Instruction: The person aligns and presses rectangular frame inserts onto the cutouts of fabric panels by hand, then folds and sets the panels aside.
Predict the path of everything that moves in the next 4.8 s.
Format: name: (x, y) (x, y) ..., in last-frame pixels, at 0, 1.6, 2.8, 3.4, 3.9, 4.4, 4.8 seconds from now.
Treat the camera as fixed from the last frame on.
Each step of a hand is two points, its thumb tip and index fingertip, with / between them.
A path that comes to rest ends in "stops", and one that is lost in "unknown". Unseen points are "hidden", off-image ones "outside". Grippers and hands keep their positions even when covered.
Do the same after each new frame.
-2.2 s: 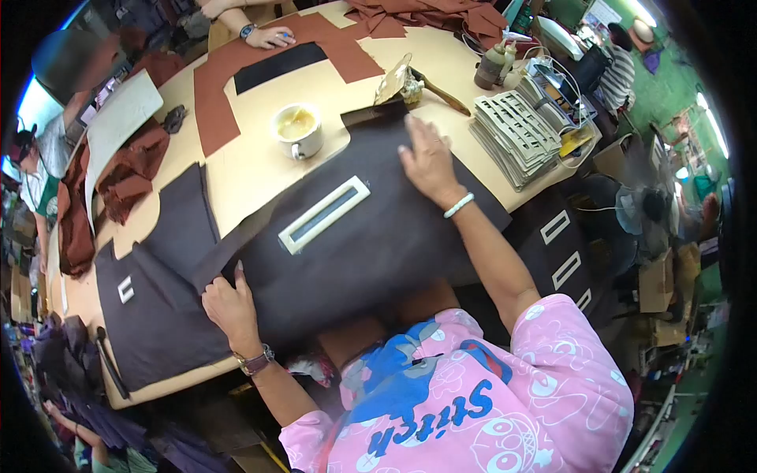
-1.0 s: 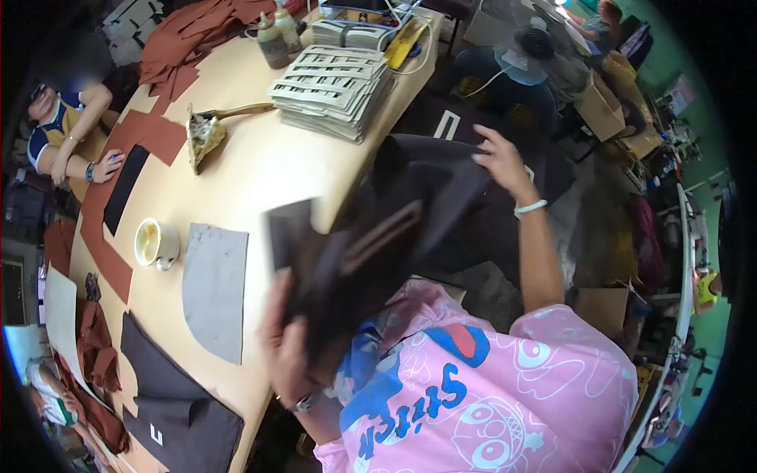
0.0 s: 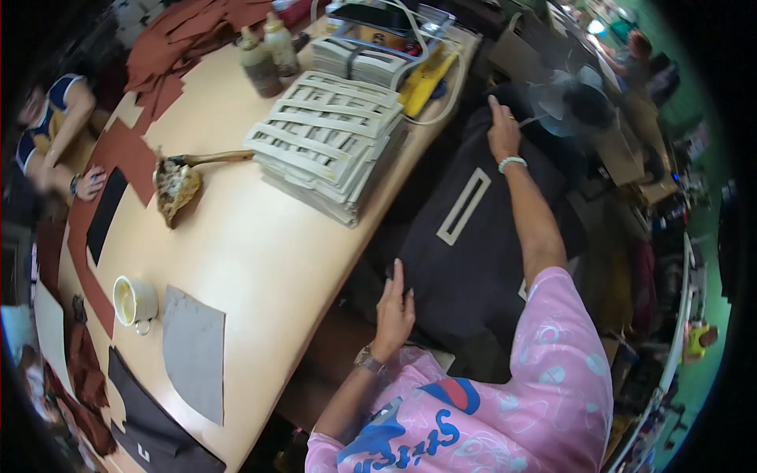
dark fabric panel with white rectangular frame: (479, 225) (444, 244) stops
dark fabric panel with white rectangular frame: (160, 440) (160, 440) (160, 440) (162, 449) (166, 453) (200, 441) (236, 386)
right hand: (498, 123)/(492, 98) (223, 382)/(194, 367) (232, 358)/(205, 336) (206, 384)/(177, 369) (153, 435)/(127, 417) (164, 383)/(141, 357) (220, 275)/(197, 249)

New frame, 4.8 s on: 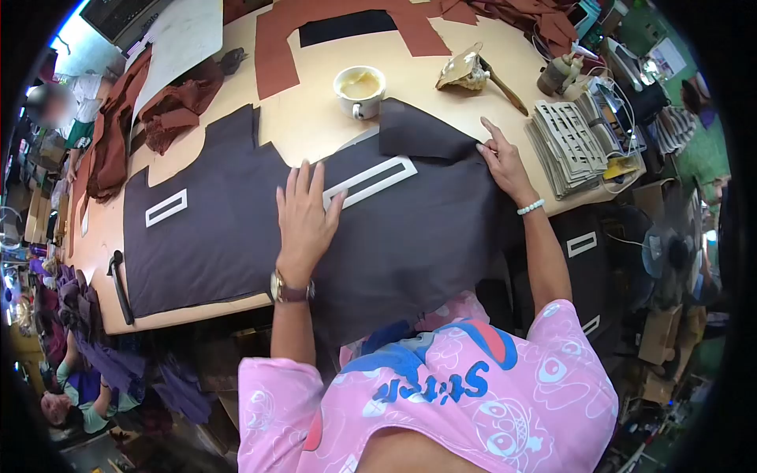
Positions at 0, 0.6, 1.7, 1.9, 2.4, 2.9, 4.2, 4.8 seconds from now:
dark fabric panel with white rectangular frame: (390, 225) (400, 209) stops
left hand: (342, 194)/(318, 163) (354, 225)/(322, 196) stops
right hand: (482, 147)/(483, 119) (373, 114)/(382, 76) (429, 165)/(406, 148) (435, 171)/(410, 149) (431, 172)/(424, 145) (432, 166)/(413, 139) (362, 211)/(346, 185) (391, 187)/(379, 157)

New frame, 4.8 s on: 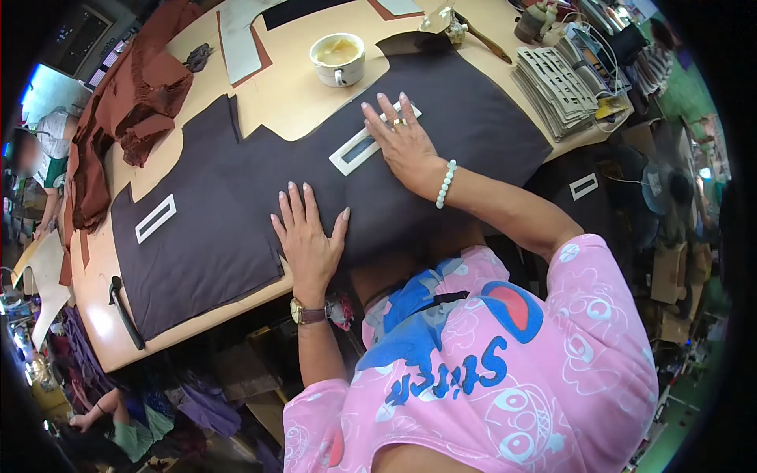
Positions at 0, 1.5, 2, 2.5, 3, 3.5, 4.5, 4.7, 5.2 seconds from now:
right hand: (387, 148)/(369, 120) (410, 140)/(395, 126) (472, 79)/(456, 54) (465, 33)/(467, 7) (454, 50)/(452, 19) (477, 11)/(449, 10) (458, 32)/(458, 25) (476, 20)/(475, 4) (454, 38)/(454, 16)

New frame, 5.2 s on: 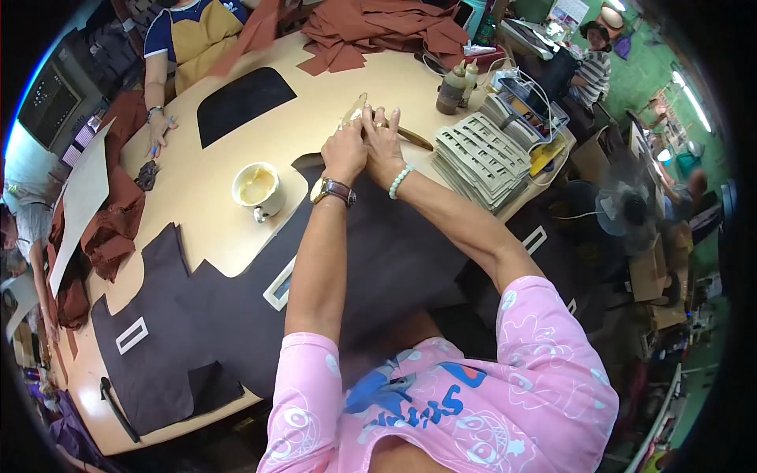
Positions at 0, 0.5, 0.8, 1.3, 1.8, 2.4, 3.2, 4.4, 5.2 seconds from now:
dark fabric panel with white rectangular frame: (361, 272) (361, 272) (361, 272) (361, 272) (326, 303) (344, 307) (572, 358) (550, 301) (550, 301)
left hand: (358, 138)/(361, 124) (360, 138)/(356, 118) (354, 134)/(357, 117) (338, 132)/(321, 111) (231, 326)/(223, 320) (228, 344)/(208, 316) (524, 364)/(544, 335) (495, 324)/(487, 282) (205, 353)/(185, 341)
right hand: (368, 140)/(365, 114) (377, 103)/(349, 119) (370, 121)/(348, 144) (381, 173)/(391, 144) (374, 186)/(388, 147) (369, 199)/(385, 160) (624, 332)/(635, 319) (563, 225)/(582, 219) (329, 299)/(302, 278)

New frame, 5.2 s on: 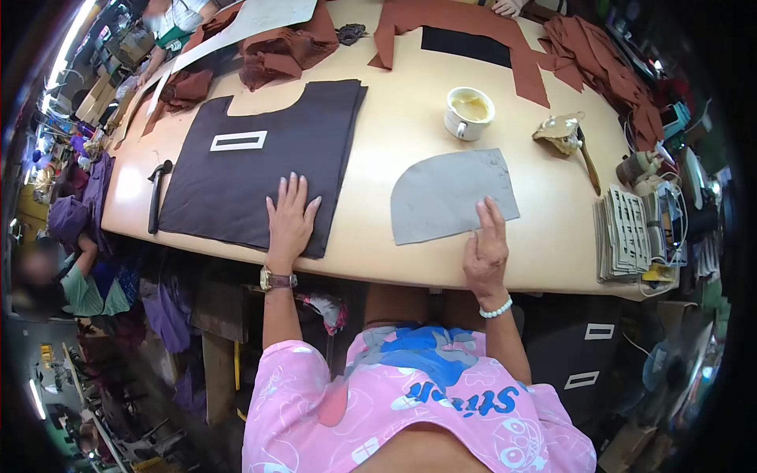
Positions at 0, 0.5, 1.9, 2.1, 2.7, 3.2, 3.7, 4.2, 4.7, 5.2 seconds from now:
dark fabric panel with white rectangular frame: (260, 171) (266, 170) (450, 241) stops
left hand: (314, 200)/(302, 177) (304, 188)/(305, 176) (417, 247)/(404, 210) (422, 251)/(407, 213) unknown
right hand: (479, 237)/(480, 202) (487, 214)/(519, 186) (562, 208)/(582, 179) (552, 175)/(572, 146) (447, 116)/(476, 114) (516, 164)/(499, 154) (507, 237)/(493, 206) (497, 235)/(509, 207) (490, 233)/(491, 200) (473, 231)/(467, 199)

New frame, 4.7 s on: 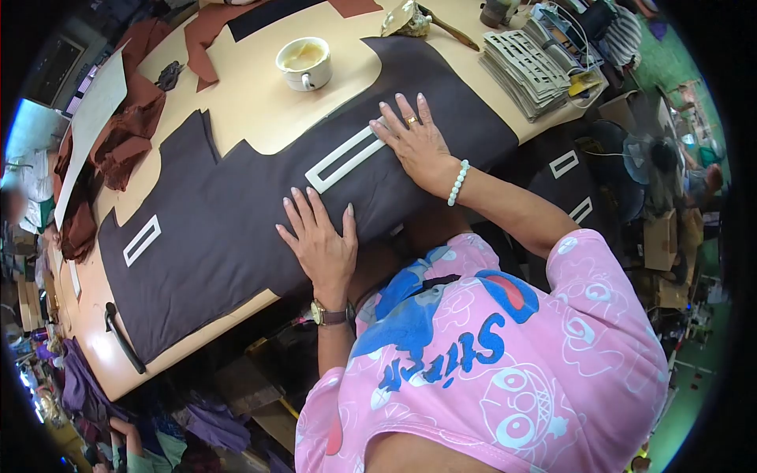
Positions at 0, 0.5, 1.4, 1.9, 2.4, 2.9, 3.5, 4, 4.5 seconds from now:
dark fabric panel with white rectangular frame: (369, 183) (369, 183) (369, 183) (369, 183) (369, 183) (369, 183) (369, 183) (374, 179) (407, 166)
left hand: (347, 210)/(308, 190) (333, 213)/(292, 193) (315, 225)/(279, 208) unknown
right hand: (396, 149)/(376, 121) (378, 158)/(353, 135) (380, 161)/(354, 140) (404, 152)/(384, 125) (348, 198)/(327, 170) (331, 189)/(323, 170) (383, 143)/(353, 136) (437, 77)/(449, 47) (481, 84)/(500, 52)

